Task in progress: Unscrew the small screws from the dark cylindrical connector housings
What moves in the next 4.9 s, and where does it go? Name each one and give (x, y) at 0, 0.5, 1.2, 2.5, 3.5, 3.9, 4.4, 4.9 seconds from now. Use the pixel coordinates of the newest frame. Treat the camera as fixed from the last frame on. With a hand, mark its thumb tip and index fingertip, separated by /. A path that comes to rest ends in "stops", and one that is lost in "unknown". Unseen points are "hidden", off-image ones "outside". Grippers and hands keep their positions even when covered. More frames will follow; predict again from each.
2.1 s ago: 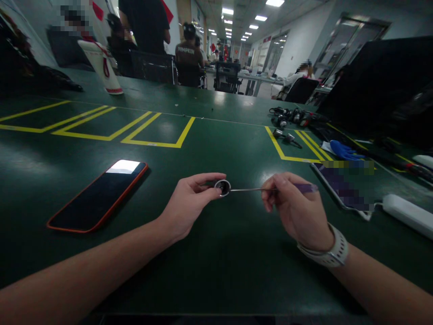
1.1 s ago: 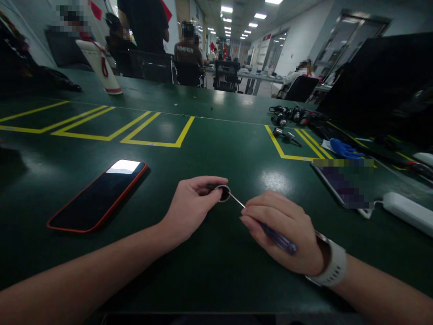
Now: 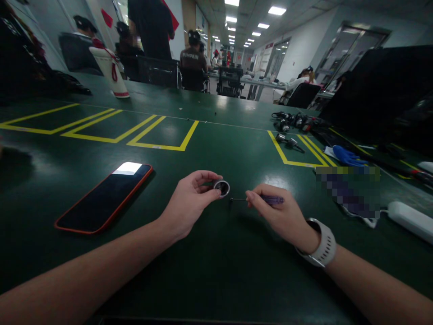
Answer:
purple-handled screwdriver: (260, 200) (275, 198) (261, 217) (260, 207) hidden hidden (255, 178) (245, 192)
dark cylindrical connector housing: (221, 189) (220, 185) (224, 193) (247, 198) hidden hidden hidden hidden
dark cylindrical connector housing: (281, 137) (281, 137) (281, 137) (281, 137) (281, 137) (271, 130) (235, 178) (226, 188)
left hand: (225, 191)/(222, 179) (224, 188)/(221, 175) (227, 193)/(230, 181) (245, 213)/(240, 179) (237, 212)/(242, 196) (236, 211)/(241, 198) (228, 192)/(228, 173) (225, 197)/(231, 181)
right hand: (248, 195)/(251, 208) (267, 190)/(259, 201) (246, 218)/(241, 214) (254, 210)/(245, 211) (279, 136)/(279, 129) (275, 138)/(273, 133) (243, 189)/(244, 184) (238, 204)/(234, 198)

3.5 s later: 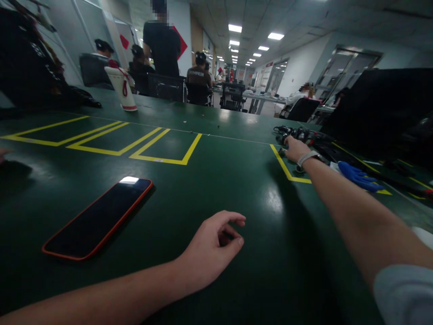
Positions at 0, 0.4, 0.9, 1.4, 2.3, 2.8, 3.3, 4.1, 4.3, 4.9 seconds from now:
purple-handled screwdriver: hidden hidden (263, 202) (252, 216) (274, 213) (272, 218) (266, 222) (260, 251) (255, 261) (255, 268)
dark cylindrical connector housing: (282, 152) (276, 147) (246, 217) (234, 222) (223, 215) (222, 212) (226, 217) (224, 219) stops
left hand: (243, 240)/(248, 221) (242, 239)/(246, 223) (233, 217)/(234, 194) (230, 222)/(236, 203) (221, 205)/(221, 192) (217, 201)/(219, 189) (222, 206)/(227, 195) (225, 215)/(226, 198) (224, 215)/(225, 200) (225, 215)/(225, 201)
right hand: (285, 151)/(284, 144) (280, 153)/(278, 148) (250, 213)/(251, 208) (244, 230)/(240, 224) (260, 215)/(253, 207) (261, 216)/(257, 224) (253, 217)/(254, 229) (246, 252)/(236, 245) (241, 257)/(232, 251) (239, 262)/(230, 257)

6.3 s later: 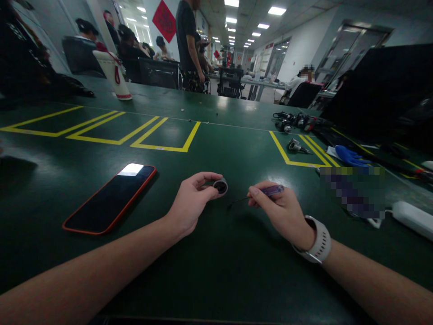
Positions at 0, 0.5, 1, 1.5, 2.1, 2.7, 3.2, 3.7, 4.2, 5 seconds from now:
purple-handled screwdriver: (261, 194) (262, 194) (264, 195) (260, 198) (267, 210) (259, 225) (258, 229) (263, 220) (266, 179) hidden
dark cylindrical connector housing: (220, 187) (225, 188) (232, 198) (226, 190) (226, 189) (226, 192) (225, 193) (227, 192) (253, 178) hidden
left hand: (224, 189)/(223, 177) (224, 190)/(225, 179) (232, 201)/(235, 188) (227, 193)/(228, 180) (227, 191)/(228, 178) (229, 192)/(231, 182) (229, 191)/(231, 183) (228, 192)/(230, 181) (241, 199)/(235, 177) (242, 203)/(242, 187)
right hand: (250, 189)/(248, 198) (249, 190)/(247, 199) (250, 193)/(250, 204) (247, 195)/(247, 207) (254, 210)/(246, 210) (245, 221)/(237, 220) (245, 223)/(236, 222) (250, 219)/(237, 214) (254, 187)/(250, 183) (291, 152)/(294, 147)

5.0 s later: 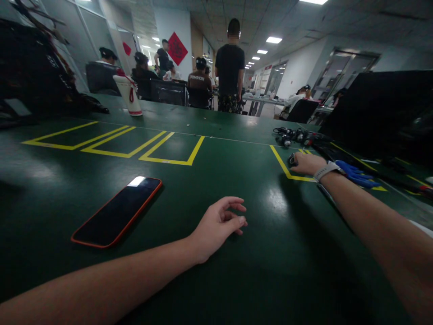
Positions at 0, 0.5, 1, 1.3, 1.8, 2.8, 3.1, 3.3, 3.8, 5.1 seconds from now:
purple-handled screwdriver: hidden hidden (283, 174) (267, 195) (275, 216) (268, 213) stops
dark cylindrical connector housing: (293, 162) (277, 171) (263, 179) (238, 201) (227, 197) (231, 195) stops
left hand: (245, 218)/(246, 202) (245, 218)/(247, 207) (244, 214)/(243, 184) (247, 208)/(252, 193) (246, 202)/(235, 201) (244, 198)/(236, 201) stops
right hand: (292, 167)/(295, 162) (290, 160)/(291, 156) (263, 185)/(271, 177) (250, 210)/(254, 198) (266, 213)/(262, 219) (258, 207)/(258, 216) (262, 201)/(262, 212) stops

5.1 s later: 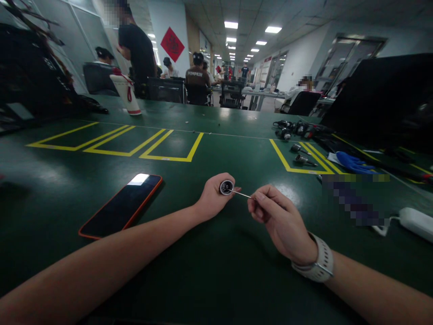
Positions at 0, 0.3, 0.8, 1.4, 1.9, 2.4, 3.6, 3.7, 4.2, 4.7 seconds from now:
right hand: (255, 193)/(255, 204) (255, 196)/(253, 204) (256, 195)/(255, 203) (256, 193)/(257, 201) (256, 195)/(255, 204) (254, 198)/(252, 207) (256, 196)/(254, 205) (255, 195)/(254, 205) (257, 194)/(257, 203) (254, 202)/(253, 211)

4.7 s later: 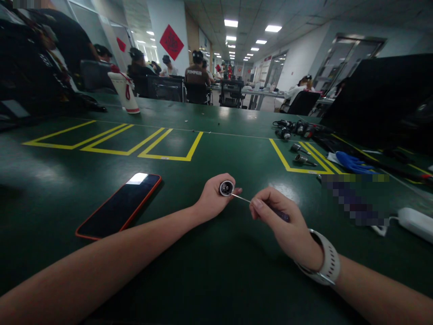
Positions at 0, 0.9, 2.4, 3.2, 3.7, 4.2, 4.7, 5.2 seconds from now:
purple-handled screwdriver: (262, 207) (261, 202) (259, 169) (259, 173) (259, 174) (265, 170) (262, 175) (259, 177)
dark cylindrical connector housing: (226, 188) (227, 189) (229, 180) (227, 180) (226, 180) (224, 178) stops
left hand: (244, 193)/(233, 193) (243, 193)/(235, 194) (243, 184)/(237, 182) (240, 183)/(233, 183) (241, 184)/(234, 183) (241, 180)/(233, 181) stops
right hand: (255, 202)/(253, 212) (258, 197)/(254, 206) (245, 157)/(249, 177) (248, 159)/(251, 179) (250, 160)/(251, 180) (258, 154)/(259, 175) (252, 162)/(254, 184) (248, 167)/(250, 185)

